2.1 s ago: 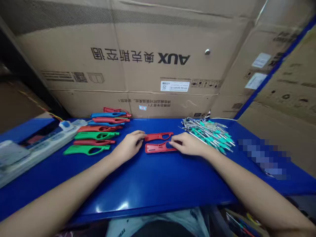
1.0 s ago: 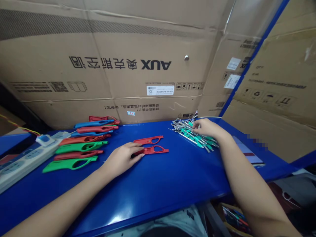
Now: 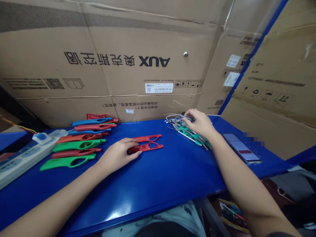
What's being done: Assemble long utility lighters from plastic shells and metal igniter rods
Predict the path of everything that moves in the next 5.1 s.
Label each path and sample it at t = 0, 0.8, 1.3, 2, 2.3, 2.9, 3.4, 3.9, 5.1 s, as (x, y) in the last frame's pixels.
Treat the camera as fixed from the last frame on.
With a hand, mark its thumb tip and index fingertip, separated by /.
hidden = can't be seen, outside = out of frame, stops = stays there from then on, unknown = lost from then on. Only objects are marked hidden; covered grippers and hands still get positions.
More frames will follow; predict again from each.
red lighter shell half (open side up): (147, 147) (153, 147) (153, 147) (148, 149) (146, 149) (146, 150) (148, 152) (149, 154) (146, 154)
metal igniter rod with white wires: (187, 118) (184, 118) (183, 115) (171, 130) (169, 131) (167, 135) (167, 135) (167, 135) (167, 151)
left hand: (141, 152)/(141, 147) (174, 117)/(173, 119) (172, 122)/(172, 118) (145, 153)/(147, 153) (142, 152)/(146, 151) (144, 154)/(146, 149) (147, 159)/(147, 148) (148, 154)/(148, 136) (143, 150)/(147, 150)
right hand: (184, 119)/(185, 119) (183, 120)/(183, 120) (183, 117)/(184, 118) (168, 133)/(169, 131) (168, 135)/(169, 133) (166, 137)/(167, 136) (165, 138)/(166, 137) (165, 136)/(165, 137) (166, 152)/(168, 152)

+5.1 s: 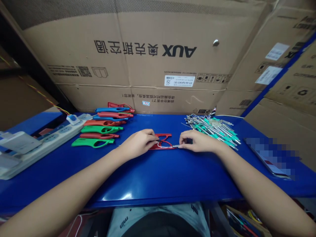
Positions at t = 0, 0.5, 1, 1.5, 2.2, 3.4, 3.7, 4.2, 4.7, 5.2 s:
metal igniter rod with white wires: (181, 146) (179, 146) (179, 147) (180, 146) (182, 146) (174, 150) (176, 149) (176, 149) (176, 148) (186, 145)
left hand: (157, 142)/(161, 142) (157, 144)/(161, 144) (157, 144)/(157, 146) (156, 149)/(161, 141) (156, 148)/(160, 146) (161, 153)/(167, 147) (162, 154)/(166, 153) (161, 151)/(165, 153) (163, 152)/(164, 155) (162, 150)/(168, 150)
right hand: (180, 147)/(182, 147) (179, 146)/(180, 147) (178, 145)/(183, 149) (180, 145)/(184, 148) (182, 145)/(186, 148) (176, 151)/(175, 151) (179, 154)/(176, 151) (173, 153)/(178, 154) (175, 152)/(173, 150) (188, 129)/(188, 129)

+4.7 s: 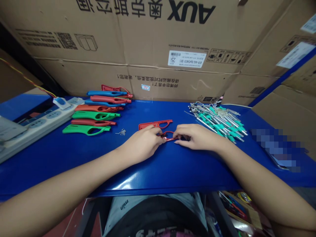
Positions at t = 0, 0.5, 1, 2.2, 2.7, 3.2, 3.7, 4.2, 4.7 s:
metal igniter rod with white wires: (180, 139) (192, 136) (192, 136) (192, 136) (192, 136) (192, 136) (192, 136) (192, 136) hidden
small green plastic trigger: hidden hidden hidden (184, 124) (185, 123) (185, 123) (184, 124) (180, 126) (170, 135)
left hand: (164, 142)/(165, 145) (163, 140)/(169, 140) (160, 141)/(169, 138) (165, 137)/(170, 135) (166, 141)/(169, 133) (166, 142)/(171, 135) (166, 142)/(168, 136) stops
right hand: (177, 142)/(175, 140) (192, 118)/(192, 118) (203, 115)/(201, 113) (184, 125)/(181, 123) (185, 122)/(183, 123) (181, 122)/(190, 127) (188, 125)/(190, 128) (182, 128)/(185, 130) (176, 137)/(175, 139)

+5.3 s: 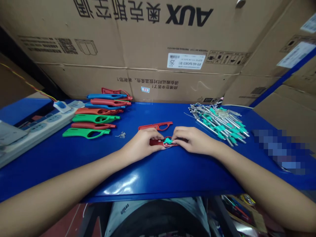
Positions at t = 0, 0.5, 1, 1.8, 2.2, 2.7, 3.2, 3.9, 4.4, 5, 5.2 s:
red lighter shell half (open side up): (161, 142) (161, 143) (160, 143) (160, 142) (161, 143) (161, 141) (161, 142) (161, 140) (163, 141) (165, 136) (164, 136)
small green plastic trigger: (168, 141) (167, 138) (167, 139) (165, 140) (163, 140) (166, 140) (166, 141) (167, 141) (170, 142) (172, 134) (170, 136)
left hand: (164, 148)/(165, 141) (164, 147)/(165, 141) (164, 147)/(164, 141) (165, 147)/(165, 137) (164, 148)/(165, 139) (162, 142)/(167, 139) (162, 146)/(166, 142) (164, 140)/(164, 141) (166, 142)/(167, 139) (159, 143)/(164, 134) (158, 141)/(165, 135)
right hand: (173, 142)/(173, 144) (173, 142)/(173, 144) (173, 141)/(173, 145) (174, 144)/(173, 147) (171, 144)/(165, 133) (171, 145)/(166, 138) (170, 146)/(166, 140) (177, 142)/(178, 141) (178, 146)/(185, 145) (181, 138)/(184, 137) (183, 135)/(185, 134)

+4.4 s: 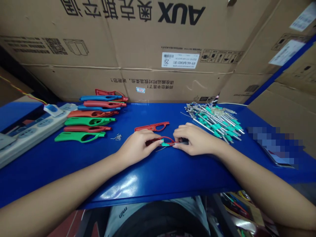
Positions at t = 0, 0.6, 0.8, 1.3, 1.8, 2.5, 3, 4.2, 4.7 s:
metal igniter rod with white wires: hidden (187, 134) (187, 134) (198, 134) stops
small green plastic trigger: (165, 144) (167, 136) stops
small white and metal igniter part: hidden hidden hidden hidden hidden (184, 109) (157, 128) (159, 135) (160, 134)
left hand: (162, 143)/(164, 140) (155, 144)/(161, 135) (155, 142)/(161, 135) (156, 143)/(164, 137) (153, 143)/(163, 138) (163, 137)/(165, 127) (160, 131)/(162, 133) (159, 135)/(157, 142) (159, 135)/(161, 140)
right hand: (175, 146)/(181, 145) (178, 138)/(180, 137) (179, 135)/(181, 133) (193, 115)/(196, 116) (197, 116)/(198, 117) (188, 109)/(190, 110) (162, 140)/(165, 138) (166, 137)/(164, 138) (166, 136)/(165, 138)

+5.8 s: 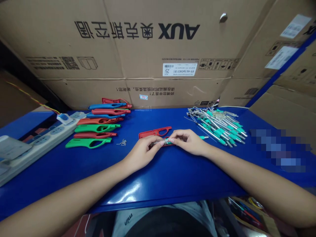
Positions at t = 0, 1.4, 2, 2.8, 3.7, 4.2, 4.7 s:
left hand: (165, 142)/(167, 143) (166, 142)/(169, 143) (166, 143)/(169, 143) (166, 141)/(170, 142) (167, 142)/(171, 143) (167, 143)/(170, 143) (161, 141)/(159, 142)
right hand: (169, 141)/(169, 144) (170, 143)/(169, 136) (170, 140)/(171, 142) (169, 139)/(170, 140) (168, 139)/(172, 142) (168, 138)/(171, 141) (173, 127)/(174, 133)

